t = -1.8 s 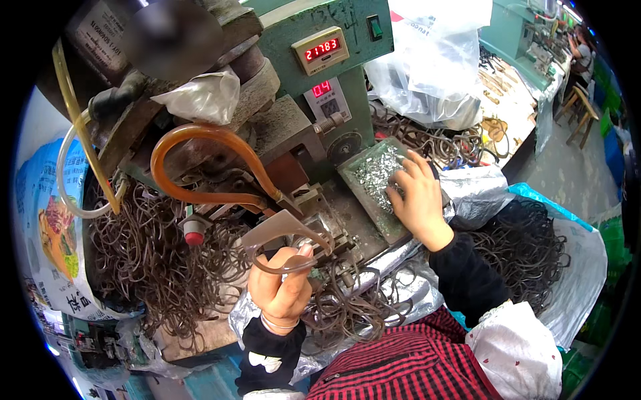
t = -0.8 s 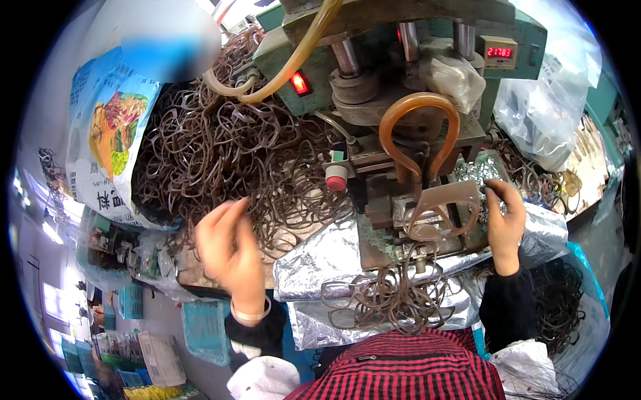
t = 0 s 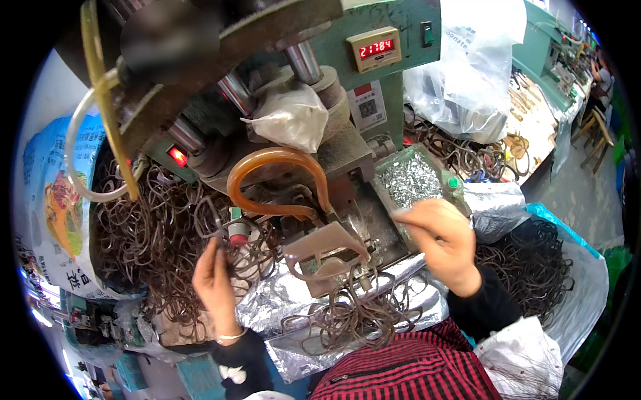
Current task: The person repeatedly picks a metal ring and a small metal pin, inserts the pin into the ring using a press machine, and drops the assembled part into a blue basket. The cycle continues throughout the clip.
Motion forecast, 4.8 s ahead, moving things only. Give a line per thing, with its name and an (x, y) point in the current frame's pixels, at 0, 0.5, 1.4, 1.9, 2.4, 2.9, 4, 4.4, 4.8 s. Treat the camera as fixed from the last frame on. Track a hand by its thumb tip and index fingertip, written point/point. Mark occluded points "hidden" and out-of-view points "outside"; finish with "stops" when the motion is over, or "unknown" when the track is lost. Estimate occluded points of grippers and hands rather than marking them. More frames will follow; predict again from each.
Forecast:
brown plastic eyeglass frame: (325, 252) (370, 240) hidden hidden hidden hidden hidden hidden hidden
brown plastic eyeglass frame: (226, 232) (193, 266) (312, 241) (328, 238) (349, 231) (349, 231) hidden hidden hidden
left hand: (222, 254)/(216, 240) (216, 274)/(202, 257) (325, 262)/(341, 251) (332, 266)/(343, 253) (219, 264)/(210, 252) (258, 261)/(255, 259) (323, 260)/(336, 257) (316, 259)/(333, 257) (324, 259)/(342, 254)
right hand: (411, 223)/(404, 215) (351, 213)/(356, 179) (413, 196)/(418, 186) (418, 179)/(418, 174) (423, 175)/(421, 166) (429, 225)/(425, 216) (416, 201)/(420, 190) (428, 180)/(433, 176) (439, 216)/(443, 217)

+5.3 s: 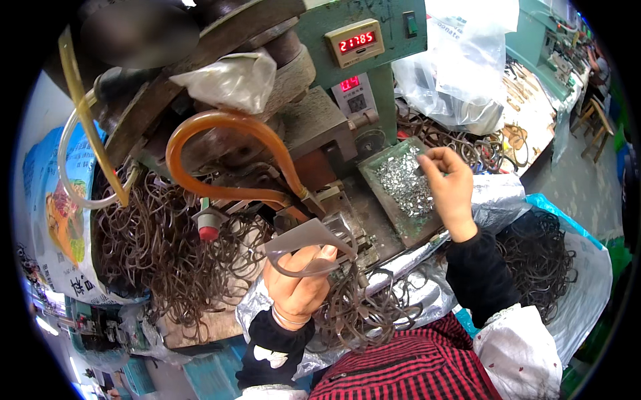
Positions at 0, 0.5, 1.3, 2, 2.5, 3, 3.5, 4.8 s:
brown plastic eyeglass frame: (309, 246) (360, 224) (331, 265) (325, 295) (369, 337) (369, 337) (369, 337) hidden
brown plastic eyeglass frame: hidden hidden hidden (167, 263) (183, 224) (300, 244) (302, 252) (292, 286)
left hand: (313, 257)/(332, 252) (329, 261)/(330, 246) (243, 265)/(239, 256) (203, 256)/(188, 234) (206, 238)/(186, 218) (311, 260)/(323, 255) (314, 259)/(325, 259) (307, 269)/(319, 256)
right hand: (421, 161)/(426, 159) (418, 167)/(417, 158) (463, 208)/(464, 202) (335, 216)/(335, 191) (325, 223)/(330, 191) (405, 196)/(408, 185) (419, 183)/(422, 178) (426, 195)/(426, 187)

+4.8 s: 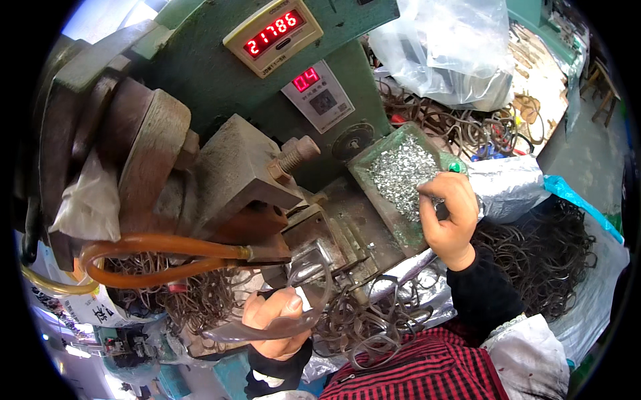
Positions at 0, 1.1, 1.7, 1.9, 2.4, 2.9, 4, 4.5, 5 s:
brown plastic eyeglass frame: (275, 320) (352, 235) (289, 291) (293, 293) (279, 328) (279, 304) (297, 351) (307, 330) (329, 323)
left hand: (293, 297)/(298, 291) (312, 283)/(320, 279) (297, 292)/(309, 285) (302, 295)/(315, 284) (293, 322)/(295, 315) (294, 293)/(299, 287) (294, 308)/(288, 306) (309, 292)/(312, 292) (314, 303)/(307, 297)
right hand: (428, 195)/(427, 189) (432, 179)/(433, 169) (421, 193)/(418, 185) (424, 167)/(421, 157) (429, 185)/(426, 177) (430, 188)/(427, 180) (431, 194)/(428, 184) (447, 164)/(444, 152) (425, 196)/(422, 188)

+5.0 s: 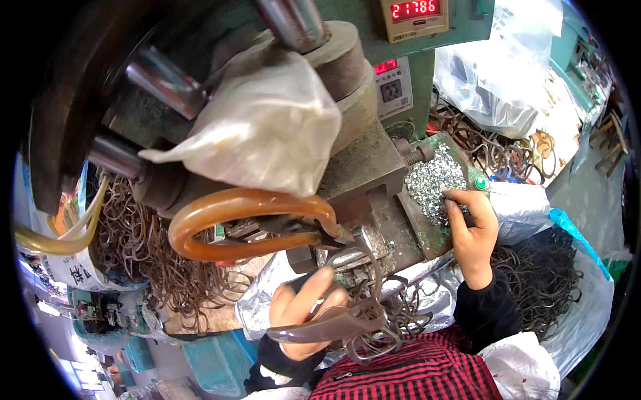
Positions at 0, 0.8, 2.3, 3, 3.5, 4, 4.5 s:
brown plastic eyeglass frame: (335, 318) (352, 278) hidden hidden hidden hidden hidden
brown plastic eyeglass frame: hidden hidden (313, 233) (317, 252) (370, 238) stops
left hand: (333, 295)/(335, 287) (259, 256)/(252, 258) (321, 275)/(335, 271) (324, 275)/(347, 276) (206, 304)/(195, 296) (256, 251)/(251, 246) (212, 277)/(207, 269)
right hand: (452, 204)/(451, 195) (479, 238)/(481, 231) (439, 234)/(438, 206) (449, 179)/(452, 176) (453, 202)/(455, 194) (481, 222)/(482, 216) (444, 235)/(441, 224)

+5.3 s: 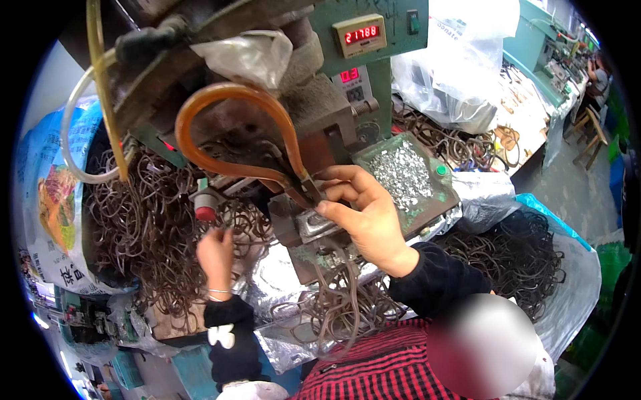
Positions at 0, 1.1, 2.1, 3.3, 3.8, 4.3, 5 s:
brown plastic eyeglass frame: hidden (212, 251) (299, 229) (367, 205) (367, 205) (316, 230) hidden
brown plastic eyeglass frame: hidden hidden hidden hidden hidden (203, 236) (297, 231)
left hand: (230, 229)/(224, 236) (201, 240)/(200, 233) (308, 249)/(327, 236) (210, 257)/(215, 244) (195, 226)/(194, 223) (212, 254)/(200, 237) (314, 245)/(327, 236)
right hand: (322, 208)/(323, 173) (402, 189)/(395, 176) (412, 185)/(415, 181) (394, 169)/(393, 163) (436, 187)/(433, 181) (336, 199)/(336, 164) (403, 187)/(408, 181)

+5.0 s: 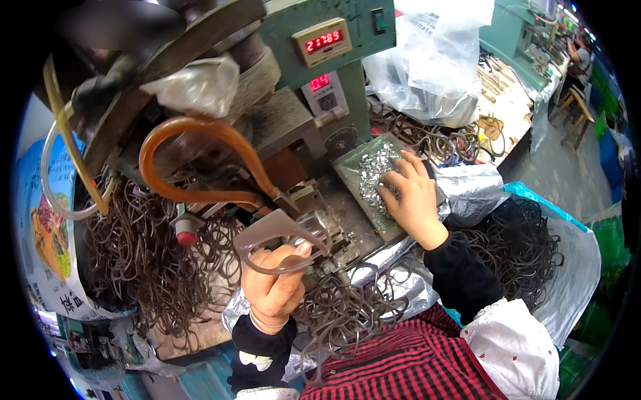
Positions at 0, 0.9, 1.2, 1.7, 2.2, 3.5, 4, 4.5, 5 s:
brown plastic eyeglass frame: (281, 243) (273, 180) (273, 180) (273, 180) (325, 280) (374, 308) hidden hidden hidden
brown plastic eyeglass frame: hidden hidden hidden hidden (191, 261) (279, 250) (280, 245) (337, 225) (337, 225)
bunch of brown eyeglass frames: (349, 310) (354, 312) (440, 265) hidden hidden hidden hidden hidden hidden
left hand: (296, 257)/(307, 249) (320, 343)/(303, 320) (420, 287)/(388, 264) (254, 287)/(253, 279) (206, 263)/(204, 255) (291, 260)/(305, 255) (295, 257)/(306, 258) (194, 285)/(188, 277) (230, 257)/(226, 254)
right hand: (383, 187)/(388, 181) (382, 167)/(385, 162) (386, 160)/(388, 155) (391, 196)/(387, 187) (308, 218)/(312, 182) (398, 197)/(405, 187) (365, 191)/(359, 181) (410, 162)/(404, 152) (433, 201)/(431, 195)

